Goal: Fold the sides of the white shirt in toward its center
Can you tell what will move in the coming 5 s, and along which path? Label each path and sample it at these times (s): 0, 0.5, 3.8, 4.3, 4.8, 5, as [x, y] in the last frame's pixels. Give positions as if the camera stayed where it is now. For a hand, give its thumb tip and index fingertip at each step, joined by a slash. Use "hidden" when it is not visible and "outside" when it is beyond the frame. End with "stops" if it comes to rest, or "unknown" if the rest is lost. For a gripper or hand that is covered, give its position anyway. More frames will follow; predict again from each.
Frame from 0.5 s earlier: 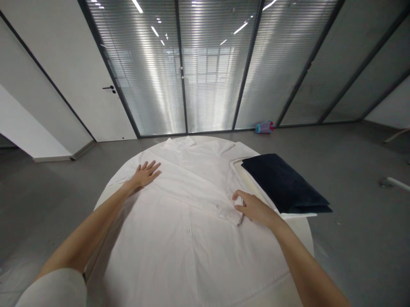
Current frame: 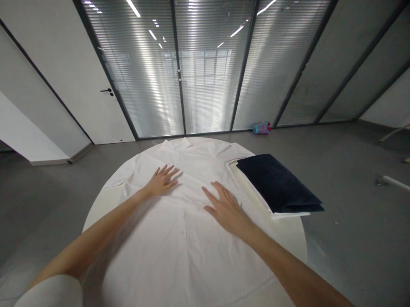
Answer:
left hand: [176, 182]/[178, 170] [195, 177]/[195, 173] unknown
right hand: [206, 206]/[204, 188] [218, 235]/[214, 208] unknown

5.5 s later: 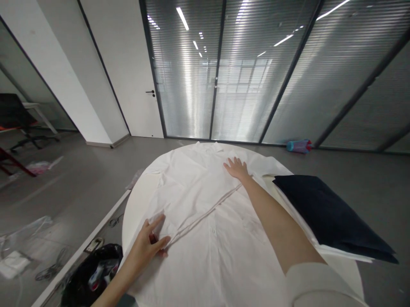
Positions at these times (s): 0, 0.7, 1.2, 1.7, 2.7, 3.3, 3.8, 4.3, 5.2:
left hand: [171, 236]/[165, 217] [197, 234]/[202, 209] [197, 234]/[202, 209] unknown
right hand: [224, 164]/[229, 159] [224, 161]/[227, 156] [212, 148]/[214, 147] [217, 147]/[218, 142] [218, 143]/[216, 144] [217, 160]/[216, 158] [209, 159]/[213, 154] [214, 158]/[215, 158] [239, 154]/[238, 155]

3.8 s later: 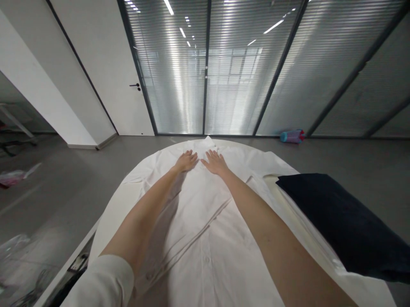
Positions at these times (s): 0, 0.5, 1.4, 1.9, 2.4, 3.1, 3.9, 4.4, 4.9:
white button-up shirt: [205, 207] [204, 207] [206, 217] [205, 240] [203, 237] [190, 233] [190, 229] [190, 222] [188, 221]
left hand: [197, 158]/[196, 154] [193, 157]/[190, 159] [202, 170]/[201, 162] outside outside outside outside outside outside
right hand: [201, 160]/[206, 153] [206, 158]/[208, 157] [236, 151]/[234, 153] [266, 162]/[262, 162] [249, 164]/[251, 164] [205, 161]/[209, 158] [201, 162]/[203, 161] [195, 154]/[204, 148] [195, 148]/[203, 144]

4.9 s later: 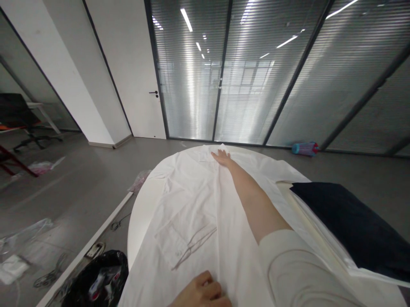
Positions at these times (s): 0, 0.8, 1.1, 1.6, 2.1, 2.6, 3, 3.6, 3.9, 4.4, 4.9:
white button-up shirt: [206, 216] [209, 225] [208, 235] [206, 236] [212, 237] [214, 224] [216, 219] [225, 216] [231, 217] stops
left hand: outside outside outside outside outside [182, 164]/[179, 165] [183, 161]/[180, 161] [206, 158]/[205, 157] [210, 164]/[211, 161] [213, 159]/[209, 156] [214, 157]/[213, 154]
right hand: [212, 152]/[219, 149] [209, 167]/[211, 159] [167, 207]/[160, 205] [131, 277]/[134, 274] [137, 277]/[141, 273] [173, 267]/[178, 268] [162, 271]/[173, 276] [225, 305]/outside outside outside outside

